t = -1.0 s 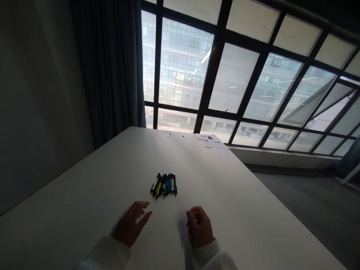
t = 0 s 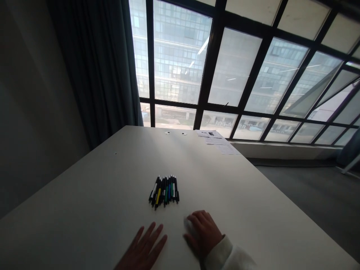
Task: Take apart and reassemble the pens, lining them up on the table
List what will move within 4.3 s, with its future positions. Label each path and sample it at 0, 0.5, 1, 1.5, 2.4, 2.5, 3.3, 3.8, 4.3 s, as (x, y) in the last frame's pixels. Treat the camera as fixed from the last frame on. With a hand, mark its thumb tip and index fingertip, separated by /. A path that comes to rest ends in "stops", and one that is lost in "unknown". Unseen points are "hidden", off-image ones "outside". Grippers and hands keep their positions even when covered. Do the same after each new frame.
black click pen (barrel): (177, 190) (177, 190) (177, 190) (177, 190) (190, 182) (189, 181) (174, 176) stops
left hand: outside/(167, 242) outside/(167, 237) outside/(167, 235) (156, 214)/(152, 198) (158, 204)/(154, 191) (157, 199)/(154, 188) (151, 179)/(151, 178) (150, 179)/(151, 186) (152, 179)/(151, 183)
right hand: (186, 233)/(187, 219) (184, 254)/(183, 220) (182, 251)/(183, 222) (181, 206)/(183, 194) (198, 183)/(197, 188) (201, 180)/(200, 184) (199, 173)/(196, 178) (198, 173)/(196, 182) (199, 171)/(197, 180)

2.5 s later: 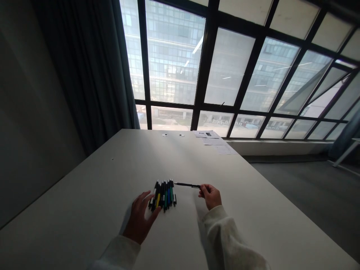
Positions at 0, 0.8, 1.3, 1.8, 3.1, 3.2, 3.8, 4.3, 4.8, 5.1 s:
black click pen (barrel): (189, 185) (173, 185) stops
left hand: (158, 206)/(154, 195) (151, 190)/(151, 188) (150, 190)/(151, 196) (152, 190)/(151, 193) (150, 192)/(151, 187) (150, 193)/(151, 187) (151, 192)/(152, 189) (150, 190)/(146, 188) stops

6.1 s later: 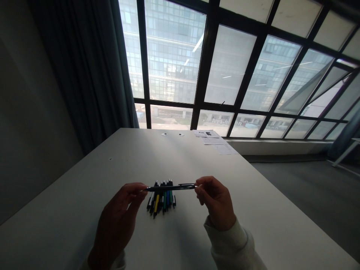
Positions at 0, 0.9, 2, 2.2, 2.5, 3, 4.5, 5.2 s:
black click pen (barrel): (171, 187) (172, 191) (169, 201) (172, 202) stops
left hand: (146, 191)/(145, 189) (155, 195)/(154, 197) (171, 204)/(173, 200) (172, 206)/(174, 202) stops
right hand: (197, 188)/(198, 184) (191, 187)/(190, 186) (179, 199)/(178, 198) (176, 197)/(178, 208) (175, 201)/(176, 205) (175, 203)/(174, 202) (176, 202)/(176, 202) (177, 203)/(177, 200)

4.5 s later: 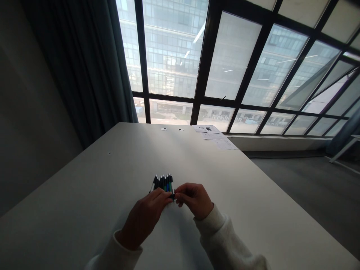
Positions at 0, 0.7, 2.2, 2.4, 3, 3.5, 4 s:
black click pen (barrel): (171, 196) (171, 196) (170, 198) (170, 198) (167, 199) (145, 204) (139, 203)
left hand: (170, 200)/(173, 197) (170, 200)/(172, 195) (171, 201)/(172, 197) (171, 202)/(173, 197) (171, 201)/(172, 194) (167, 199)/(168, 199) (161, 196)/(162, 196)
right hand: (174, 195)/(175, 195) (176, 196)/(175, 193) (176, 200)/(176, 193) (175, 197)/(174, 198) (180, 192)/(180, 195) (178, 194)/(178, 197) (186, 204)/(181, 204)

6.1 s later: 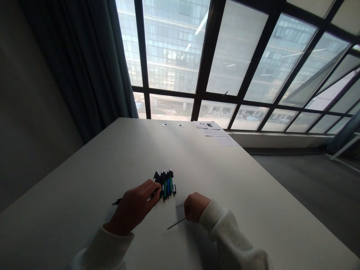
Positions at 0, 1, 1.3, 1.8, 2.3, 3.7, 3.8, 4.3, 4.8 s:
black click pen (barrel): (137, 197) (146, 202) (148, 240) (152, 233) (153, 232) (153, 232) (153, 232) (153, 228) (151, 191)
thin ink refill: (176, 224) (180, 225) (180, 225) (180, 225) (180, 225) (180, 225) (180, 225) (178, 223) (184, 190)
left hand: (159, 190)/(160, 191) (160, 212)/(165, 214) outside (143, 260)/(159, 258) (135, 257)/(142, 245) (136, 221)/(134, 216) (140, 226)/(145, 221) (147, 228)/(155, 227) (153, 196)/(156, 191)
right hand: (190, 215)/(185, 216) (196, 213)/(197, 212) (209, 214)/(212, 221) (211, 210)/(214, 217) (214, 211)/(218, 216) (211, 192)/(214, 186) (214, 190)/(211, 188) (191, 220)/(189, 222) (195, 194)/(193, 197)

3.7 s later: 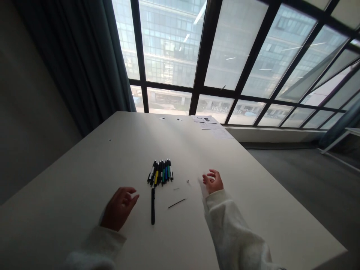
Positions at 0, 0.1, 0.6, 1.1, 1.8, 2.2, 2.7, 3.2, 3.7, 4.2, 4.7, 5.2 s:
black click pen (barrel): (153, 205) (153, 205) (153, 203) (151, 172) (150, 165) (149, 167) (154, 170) (154, 170) (154, 169) (154, 169) (154, 170) (156, 172)
thin ink refill: (177, 203) (177, 203) (175, 202) (180, 173) (177, 162) (175, 164) (173, 170) (173, 169) (173, 169) (172, 169) (173, 170) hidden
small pen spring: (176, 188) (176, 188) (176, 188) (176, 188) (176, 188) (176, 188) (176, 188) (176, 188) (175, 189) (177, 169) (176, 171) (174, 173)
left hand: (138, 195)/(136, 193) (142, 200)/(146, 196) (148, 201)/(155, 201) (153, 174)/(156, 171) (155, 169)/(159, 164) (156, 169)/(161, 164) (163, 172)/(168, 168) (161, 171)/(166, 167) (161, 170)/(166, 167) (161, 170)/(166, 168) (162, 171)/(167, 169) (163, 172)/(169, 170)
right hand: (204, 174)/(207, 170) (206, 172)/(204, 172) (186, 197)/(184, 199) (189, 174)/(187, 177) (189, 159)/(186, 163) (186, 161)/(183, 164) (176, 170)/(172, 168) (178, 172)/(177, 164) (178, 187)/(176, 190) (180, 168)/(179, 168) (177, 170)/(177, 169) (175, 172)/(175, 170)

